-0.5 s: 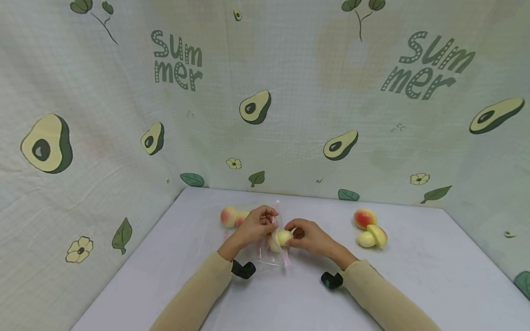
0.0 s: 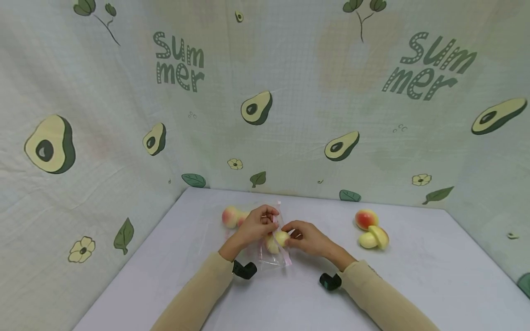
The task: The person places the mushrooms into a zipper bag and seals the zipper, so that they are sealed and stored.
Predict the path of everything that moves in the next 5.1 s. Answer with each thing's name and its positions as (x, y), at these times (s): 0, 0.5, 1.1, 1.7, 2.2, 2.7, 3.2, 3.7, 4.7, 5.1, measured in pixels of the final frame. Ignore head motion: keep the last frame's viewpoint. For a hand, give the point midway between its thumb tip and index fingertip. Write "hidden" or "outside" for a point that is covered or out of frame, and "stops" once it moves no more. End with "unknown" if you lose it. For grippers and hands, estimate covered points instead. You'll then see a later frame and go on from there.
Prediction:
right hand: (285, 240) (283, 242) (282, 243) (282, 244) (282, 244) (283, 243) (301, 236) (326, 231) (368, 227) (374, 230)

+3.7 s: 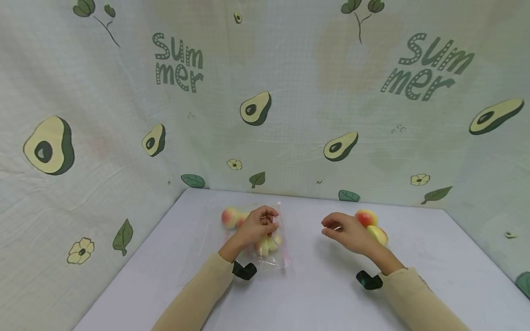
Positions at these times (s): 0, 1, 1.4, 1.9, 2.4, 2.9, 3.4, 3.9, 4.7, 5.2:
yellow mushroom with red cap: (376, 237) (376, 237) (376, 237) (372, 239) (373, 239) (370, 240) (363, 240) (359, 242) (355, 242) (355, 241)
right hand: (325, 232) (367, 227) (374, 230) (375, 234) (376, 236) (374, 237) (370, 237) (366, 239) (362, 242) (362, 241)

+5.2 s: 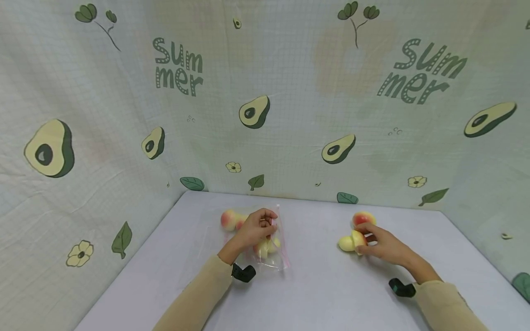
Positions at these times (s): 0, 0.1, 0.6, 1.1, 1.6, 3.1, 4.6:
yellow mushroom with red cap: (353, 243) (352, 243) (352, 242) (350, 242) (347, 242) (311, 235) (293, 238)
right hand: (360, 243) (360, 243) (359, 242) (357, 242) (353, 242) (315, 235) (298, 239)

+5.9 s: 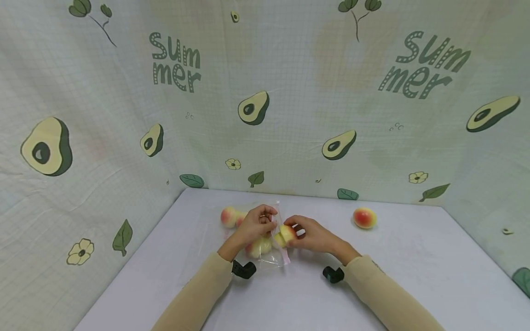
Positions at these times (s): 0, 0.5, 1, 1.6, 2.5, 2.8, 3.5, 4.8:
yellow mushroom with red cap: (285, 236) (280, 237) (278, 239) (276, 240) (272, 242) (271, 243) (268, 246) (267, 247)
right hand: (286, 238) (283, 238) (282, 240) (281, 238) (281, 240) (281, 241) (280, 244) (321, 204)

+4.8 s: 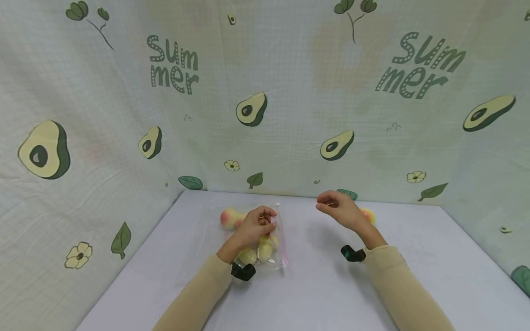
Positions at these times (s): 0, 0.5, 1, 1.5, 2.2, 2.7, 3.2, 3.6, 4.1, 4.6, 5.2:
yellow mushroom with red cap: (367, 216) (367, 216) (367, 216) (367, 216) (362, 218) (361, 218) (355, 219) (348, 221) (343, 221) (336, 221) (332, 222)
right hand: (320, 205) (343, 195) (356, 198) (366, 205) (364, 212) (363, 213) (356, 215) (350, 217) (346, 218) (341, 219) (338, 221)

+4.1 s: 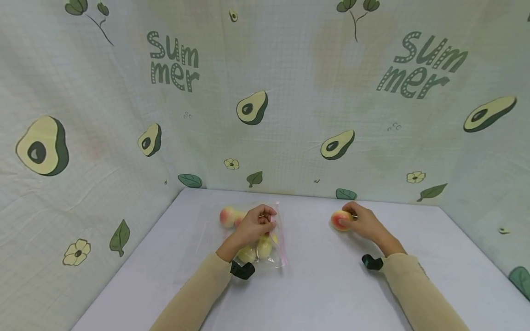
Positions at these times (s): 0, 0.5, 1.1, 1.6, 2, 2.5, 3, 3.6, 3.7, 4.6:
yellow mushroom with red cap: (343, 221) (336, 221) (332, 221) (328, 223) (326, 225) (323, 227) (318, 229) (309, 231) (306, 233) (295, 236)
right hand: (345, 218) (340, 219) (337, 220) (332, 224) (329, 227) (326, 229) (321, 231) (310, 235) (308, 235) (300, 237)

